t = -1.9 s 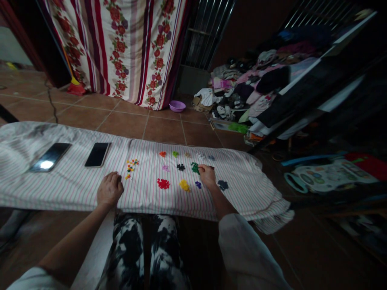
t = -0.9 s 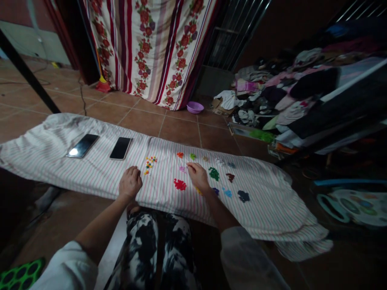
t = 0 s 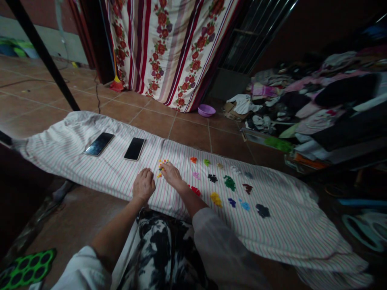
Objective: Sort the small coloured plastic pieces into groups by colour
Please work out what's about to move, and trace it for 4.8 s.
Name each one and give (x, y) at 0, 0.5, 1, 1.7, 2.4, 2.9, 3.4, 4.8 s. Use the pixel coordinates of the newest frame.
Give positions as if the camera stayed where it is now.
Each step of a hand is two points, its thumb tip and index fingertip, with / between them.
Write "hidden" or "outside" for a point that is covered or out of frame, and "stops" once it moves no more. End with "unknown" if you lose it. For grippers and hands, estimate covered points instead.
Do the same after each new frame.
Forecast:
small green plastic piece: hidden (162, 167) (170, 169) (205, 177) (234, 182) (233, 182) hidden hidden
right hand: (162, 170)/(159, 170) (163, 171)/(161, 172) (172, 172)/(169, 170) (209, 181)/(203, 179) (237, 186)/(233, 182) (237, 184)/(233, 181) (193, 173)/(188, 171) (164, 169)/(160, 169)

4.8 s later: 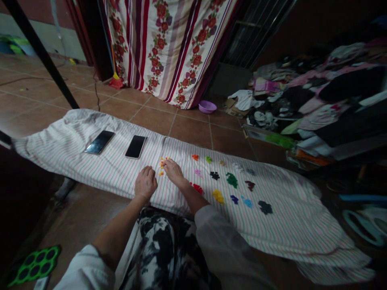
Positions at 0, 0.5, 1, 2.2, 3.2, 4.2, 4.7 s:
small green plastic piece: hidden (162, 165) (166, 168) (237, 181) (239, 183) hidden hidden
right hand: (166, 167)/(162, 167) (165, 167)/(161, 166) (168, 172)/(165, 170) (241, 185)/(236, 180) (241, 188)/(237, 182) (241, 184)/(237, 180) (184, 175)/(180, 174)

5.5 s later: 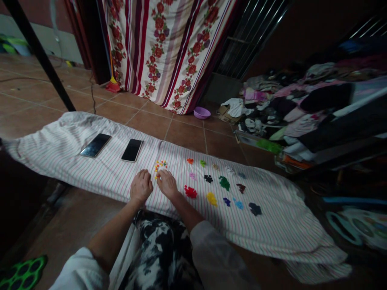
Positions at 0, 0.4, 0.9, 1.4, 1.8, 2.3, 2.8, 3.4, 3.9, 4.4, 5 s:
small orange plastic piece: (158, 174) (164, 170) (193, 164) (194, 164) hidden hidden hidden hidden hidden hidden hidden
small orange plastic piece: hidden hidden hidden hidden hidden hidden hidden (168, 167) (168, 167) (189, 161) (193, 163)
right hand: (159, 178)/(156, 177) (165, 173)/(161, 171) (194, 166)/(191, 162) (195, 166)/(191, 161) (196, 166)/(192, 162) (132, 189)/(119, 191) (145, 217)/(130, 217) (169, 170)/(167, 168) (168, 168)/(167, 168) (189, 163)/(186, 162) (196, 164)/(192, 162)

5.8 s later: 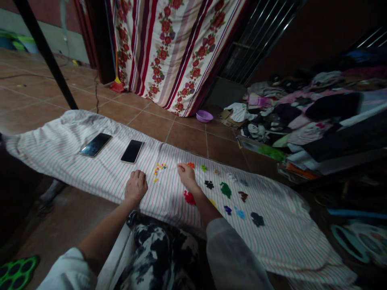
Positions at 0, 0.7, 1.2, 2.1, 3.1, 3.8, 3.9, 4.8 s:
small green plastic piece: (164, 168) (164, 167) (168, 170) (228, 185) (229, 188) hidden hidden hidden
right hand: (180, 168)/(177, 167) (166, 169)/(163, 168) (168, 173)/(165, 170) (231, 187)/(225, 181) (230, 189)/(227, 183) (176, 171)/(171, 170) (169, 170)/(165, 169) (166, 169)/(163, 167)

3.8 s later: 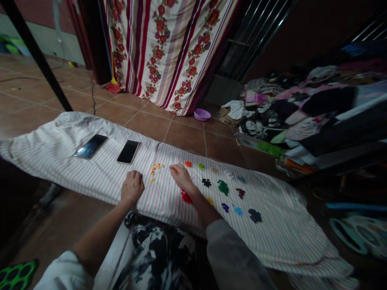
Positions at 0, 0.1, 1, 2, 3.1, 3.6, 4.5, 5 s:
small yellow plastic piece: hidden hidden (161, 165) (211, 198) (210, 197) hidden hidden hidden
small orange plastic piece: hidden hidden hidden hidden hidden hidden (158, 164) (168, 158)
right hand: (172, 170)/(168, 169) (166, 169)/(161, 167) (163, 168)/(160, 166) (214, 201)/(210, 198) (213, 198)/(208, 194) (183, 179)/(179, 176) (160, 162)/(160, 163) (168, 159)/(166, 158)

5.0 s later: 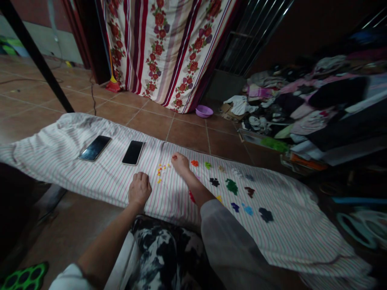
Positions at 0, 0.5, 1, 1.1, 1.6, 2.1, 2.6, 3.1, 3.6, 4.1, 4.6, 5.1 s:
small orange plastic piece: (174, 158) (200, 162) (199, 163) (198, 163) hidden hidden hidden hidden hidden hidden hidden hidden
small yellow plastic piece: hidden hidden hidden hidden (169, 166) (167, 166) (170, 164) (176, 165) (192, 170) (219, 198) (219, 201) (221, 204)
right hand: (174, 159)/(172, 158) (200, 163)/(197, 161) (201, 164)/(197, 161) (201, 163)/(197, 161) (179, 165)/(173, 164) (168, 166)/(167, 164) (171, 166)/(167, 163) (178, 167)/(174, 165) (194, 174)/(190, 172) (222, 200)/(217, 197) (222, 204)/(217, 197) (225, 203)/(220, 195)

